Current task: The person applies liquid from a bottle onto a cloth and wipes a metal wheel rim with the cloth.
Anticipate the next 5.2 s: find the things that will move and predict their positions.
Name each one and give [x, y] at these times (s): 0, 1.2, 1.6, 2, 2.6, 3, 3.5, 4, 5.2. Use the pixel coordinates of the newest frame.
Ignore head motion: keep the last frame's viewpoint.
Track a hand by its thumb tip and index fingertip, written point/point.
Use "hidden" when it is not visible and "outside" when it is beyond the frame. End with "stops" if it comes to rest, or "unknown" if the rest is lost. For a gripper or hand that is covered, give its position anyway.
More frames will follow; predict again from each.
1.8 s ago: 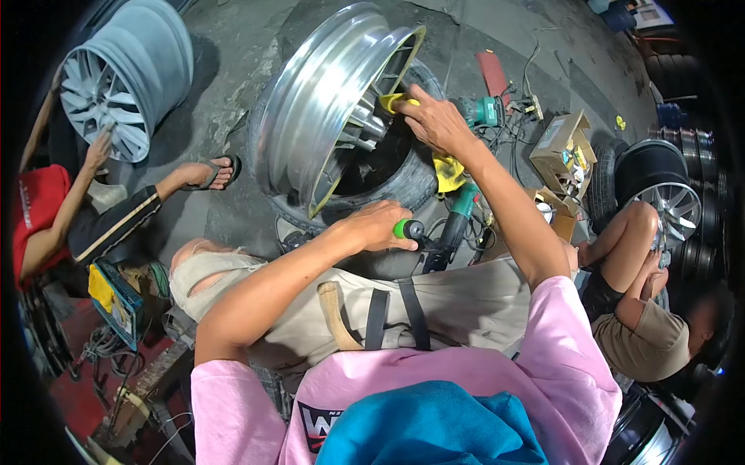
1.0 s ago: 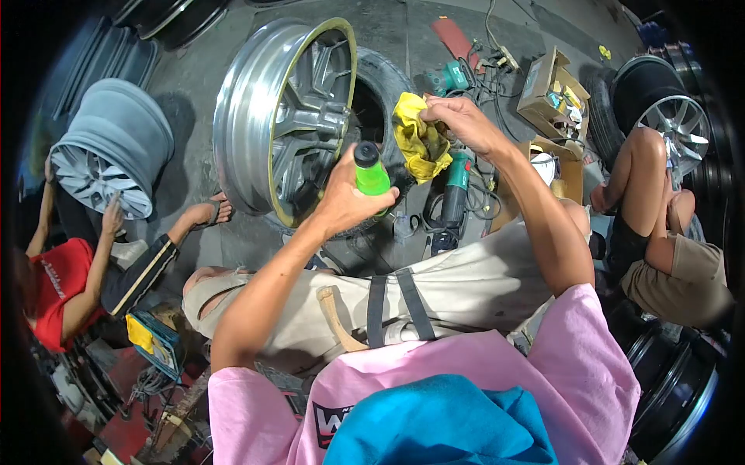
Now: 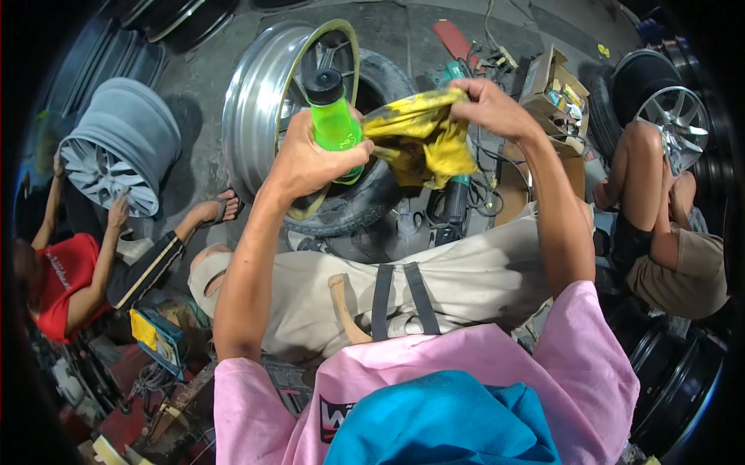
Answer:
green bottle with black cap: [339, 134] [349, 123] [340, 114] [358, 129] [363, 184] [355, 198] [348, 218] [356, 203] [365, 203]
stained yellow cloth: [421, 137] [419, 131] [417, 128] [439, 131] [449, 173] [440, 185] [431, 191] [417, 177] [384, 158]
left hand: [370, 151]/[359, 132] [391, 137]/[375, 120] [381, 123]/[363, 108] [392, 144]/[378, 127] [379, 199]/[361, 188] [365, 214]/[346, 200] [363, 230]/[340, 222] [376, 213]/[358, 198] [383, 215]/[372, 189]
right hand: [444, 118]/[442, 113] [442, 103]/[427, 101] [462, 88]/[440, 93] [501, 78]/[492, 83] [445, 149]/[428, 109] [425, 158]/[414, 151] [409, 169]/[398, 163] [398, 153]/[382, 145] [359, 121]/[357, 122]

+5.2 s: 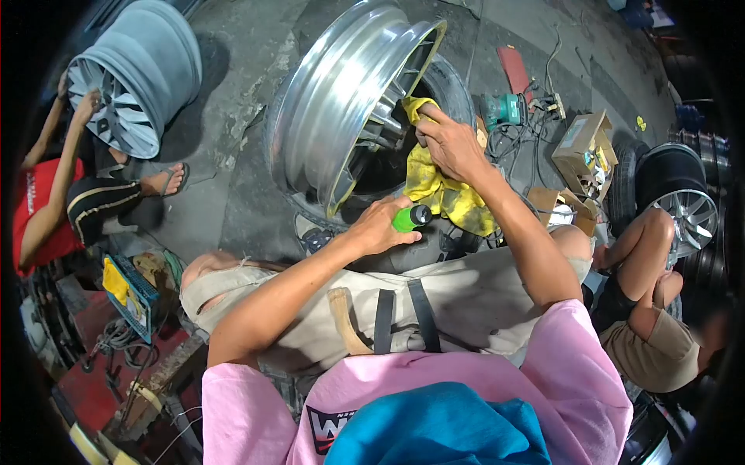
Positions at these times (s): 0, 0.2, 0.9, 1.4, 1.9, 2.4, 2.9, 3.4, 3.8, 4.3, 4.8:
stained yellow cloth: [440, 184] [438, 179] [437, 173] [439, 169] [440, 171] [435, 168] [452, 172] [452, 167] [461, 150] stops
right hand: [426, 135]/[424, 135] [415, 123]/[413, 124] [426, 127]/[424, 130] [411, 115]/[405, 113] [410, 119]/[410, 119] [409, 112]/[399, 107] [443, 116]/[438, 121] [422, 110]/[417, 107] [435, 110]/[424, 103] [433, 101]/[429, 97] [428, 96]/[425, 94]

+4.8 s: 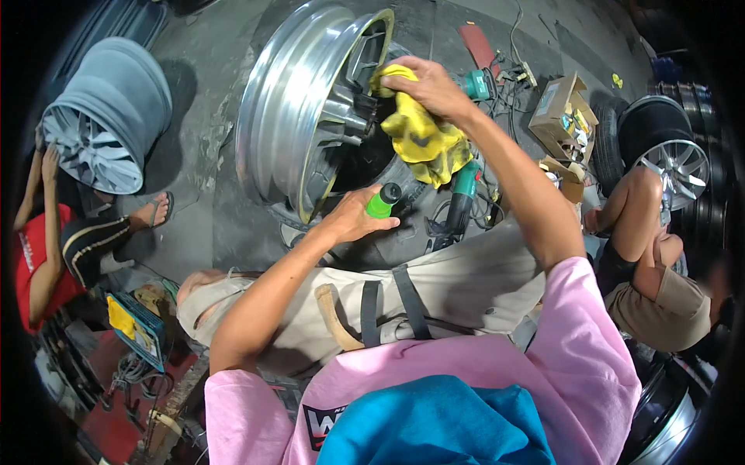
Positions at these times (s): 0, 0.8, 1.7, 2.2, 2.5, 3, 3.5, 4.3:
green bottle with black cap: [377, 206] [377, 203] [378, 202] [378, 201] [380, 202] [379, 201] [381, 197] [390, 192]
stained yellow cloth: [421, 135] [400, 117] [403, 118] [421, 136] [414, 132] [407, 122] [431, 136] [442, 156]
left hand: [396, 224]/[381, 191] [397, 219]/[385, 195] [396, 219]/[384, 193] [398, 218]/[381, 199] [400, 217]/[383, 201] [400, 214]/[382, 203] [398, 217]/[383, 195] [401, 208]/[381, 192]
right hand: [382, 86]/[380, 84] [359, 42]/[368, 34] [348, 50]/[361, 36] [368, 91]/[380, 75] [366, 84]/[371, 80] [359, 49]/[370, 47] [397, 99]/[403, 95] [435, 142]/[416, 141]

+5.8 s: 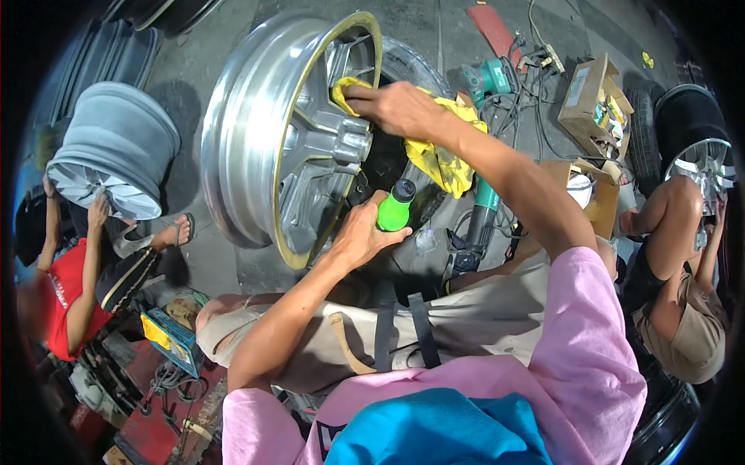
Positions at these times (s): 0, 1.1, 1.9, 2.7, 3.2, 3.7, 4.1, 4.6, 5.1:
stained yellow cloth: [436, 149] [442, 128] [434, 136] [433, 135] [432, 138] [428, 145] [431, 145] [432, 140] [432, 130]
right hand: [374, 105]/[350, 97] [365, 74]/[356, 61] [390, 57]/[375, 42] [395, 60]/[387, 45] [368, 91]/[356, 77] [384, 110]/[372, 103] [376, 107]/[359, 100] [383, 117]/[364, 109] [377, 68]/[362, 55]

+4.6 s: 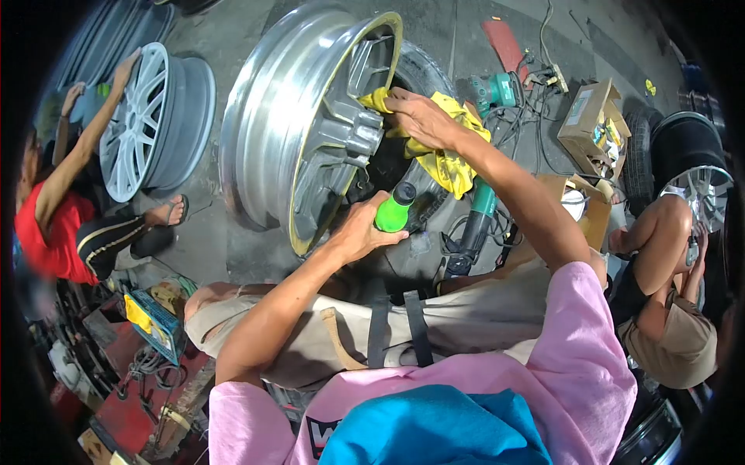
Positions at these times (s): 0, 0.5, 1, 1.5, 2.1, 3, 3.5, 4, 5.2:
green bottle with black cap: [391, 214] [392, 213] [395, 215] [393, 216] [393, 217] [400, 226] [396, 224] [395, 225] [401, 236]
stained yellow cloth: [440, 142] [441, 133] [430, 155] [437, 160] [438, 162] [439, 164] [442, 159] [433, 152] [454, 161]
left hand: [407, 237]/[392, 206] [408, 237]/[394, 205] [409, 238]/[394, 209] [409, 239]/[392, 207] [409, 240]/[393, 208] [416, 250]/[407, 213] [413, 247]/[403, 216] [411, 246]/[400, 222] [414, 260]/[406, 223]
right hand: [396, 114]/[378, 105] [395, 68]/[382, 54] [389, 118]/[377, 105] [387, 120]/[375, 111] [389, 121]/[374, 114] [395, 120]/[380, 111] [382, 113]/[363, 100] [377, 95]/[358, 82] [391, 138]/[382, 124]

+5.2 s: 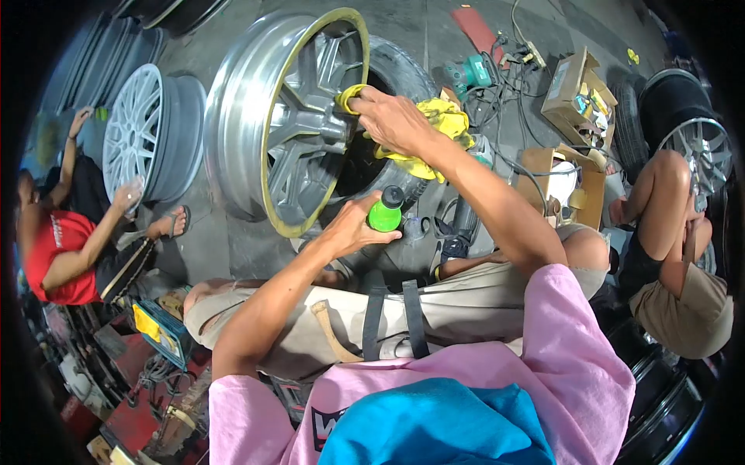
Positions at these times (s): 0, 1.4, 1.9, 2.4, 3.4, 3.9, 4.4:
green bottle with black cap: [384, 215] [378, 215] [375, 212] [377, 212] [367, 216] [383, 227] [326, 282]
stained yellow cloth: [425, 135] [397, 142] [397, 133] [397, 125] [384, 116] [407, 150] [400, 257]
left hand: [398, 237]/[388, 202] [393, 236]/[382, 204] [390, 234]/[378, 202] [392, 235]/[379, 201] [383, 237]/[369, 206] [393, 249]/[382, 214] [340, 315]/[339, 270]
right hand: [362, 121]/[352, 109] [338, 108]/[346, 97] [355, 88]/[343, 80] [356, 76]/[354, 80] [330, 61]/[315, 51] [375, 112]/[377, 108] [384, 246]/[380, 241]

